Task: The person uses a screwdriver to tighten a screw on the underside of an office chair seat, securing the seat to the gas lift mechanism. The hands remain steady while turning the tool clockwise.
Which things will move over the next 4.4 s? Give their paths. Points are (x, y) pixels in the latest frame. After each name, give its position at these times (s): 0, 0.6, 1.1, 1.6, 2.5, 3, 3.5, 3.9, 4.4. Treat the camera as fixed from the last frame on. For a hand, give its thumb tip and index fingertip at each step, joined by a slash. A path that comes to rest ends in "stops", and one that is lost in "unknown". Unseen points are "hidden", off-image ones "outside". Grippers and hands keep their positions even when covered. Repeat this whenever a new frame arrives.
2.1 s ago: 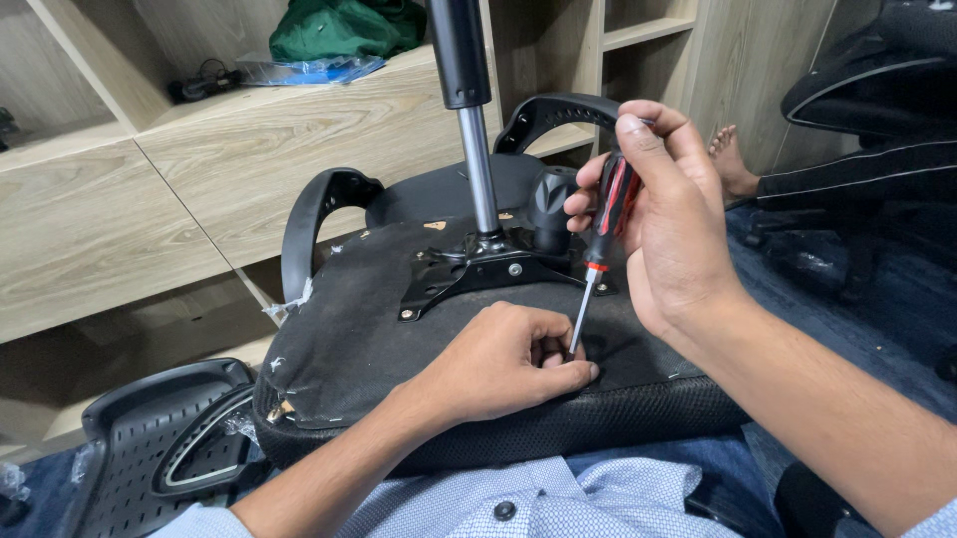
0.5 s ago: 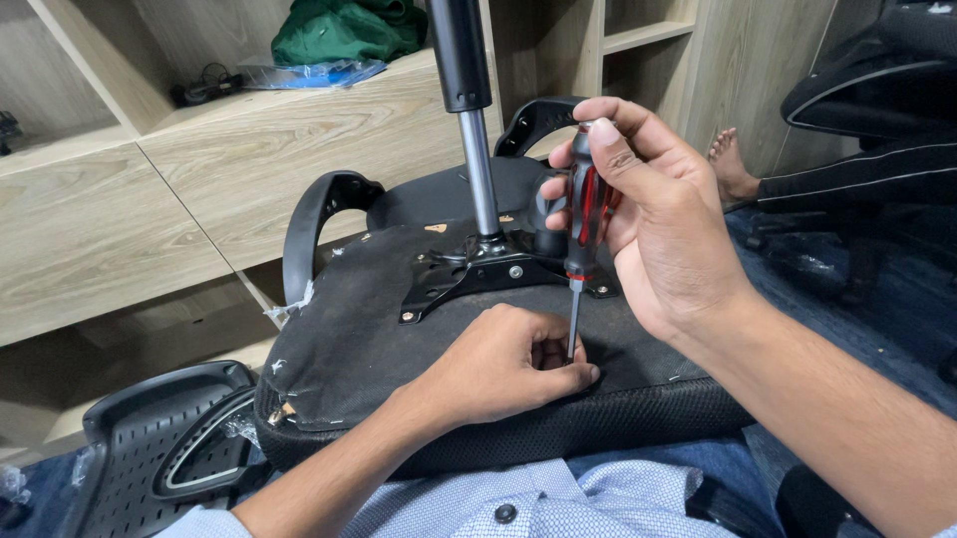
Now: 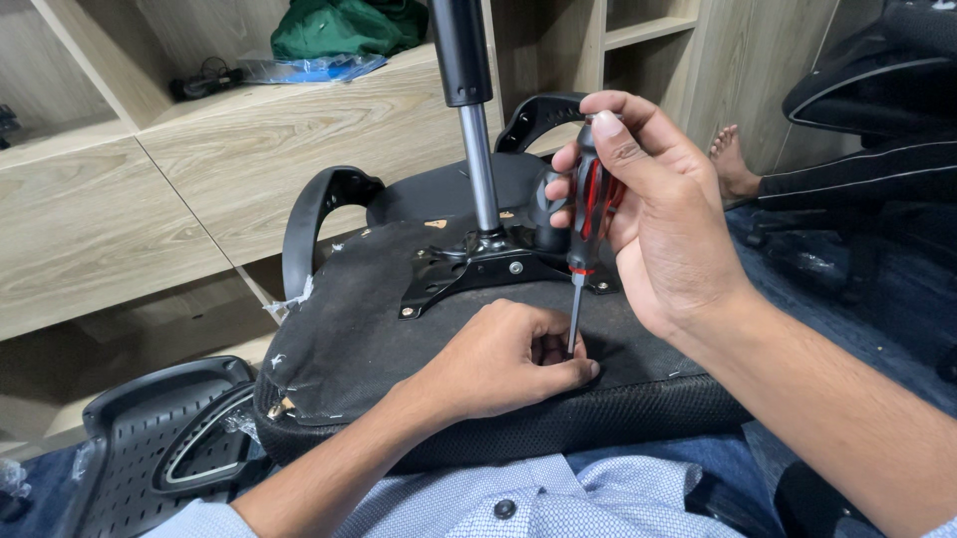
red and black screwdriver: (583, 235) (586, 235) (590, 233) (601, 232) (632, 260) (601, 231) (592, 232) (588, 235) (586, 238)
right hand: (608, 121)/(579, 116) (608, 120)/(582, 112) (609, 121)/(587, 115) (631, 118)/(611, 111) (672, 171)/(653, 188) (631, 113)/(612, 113) (634, 113)/(602, 107) (617, 117)/(594, 111) (601, 126)/(585, 116)

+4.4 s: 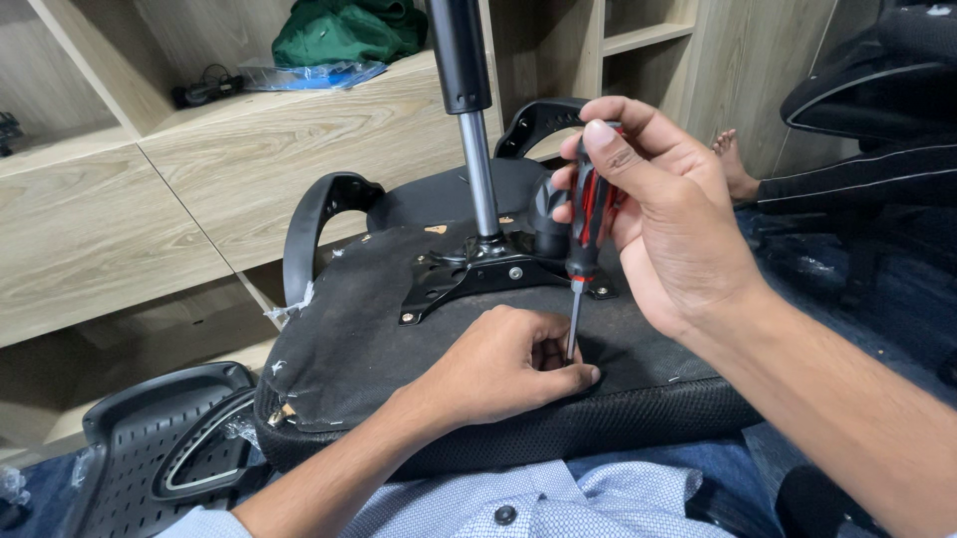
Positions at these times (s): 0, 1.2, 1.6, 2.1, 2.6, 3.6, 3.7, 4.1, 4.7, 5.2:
right hand: (599, 132)/(583, 122) (610, 126)/(576, 120) (617, 122)/(579, 118) (613, 122)/(577, 117) (615, 123)/(576, 115) (613, 124)/(583, 120) (594, 132)/(583, 124) (601, 124)/(581, 114) (582, 131)/(593, 124) (609, 122)/(596, 122)

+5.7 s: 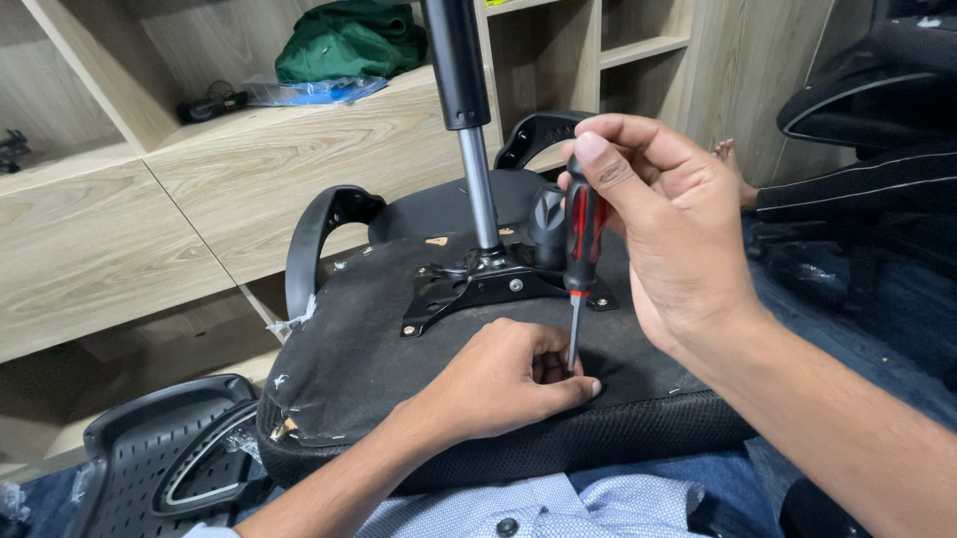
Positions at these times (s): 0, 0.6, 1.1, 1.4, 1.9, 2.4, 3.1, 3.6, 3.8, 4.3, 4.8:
red and black screwdriver: (582, 256) (590, 255) (576, 253) (580, 255) (580, 254) (582, 255) (583, 252) (583, 253) (584, 252) (611, 246) (588, 249)
right hand: (589, 148)/(577, 137) (589, 148)/(595, 134) (600, 139)/(576, 137) (587, 151)/(585, 137) (586, 152)/(582, 139) (588, 152)/(582, 138) (589, 149)/(586, 136) (592, 149)/(586, 134) (594, 148)/(590, 133) (633, 137)/(635, 131) (613, 134)/(598, 131)

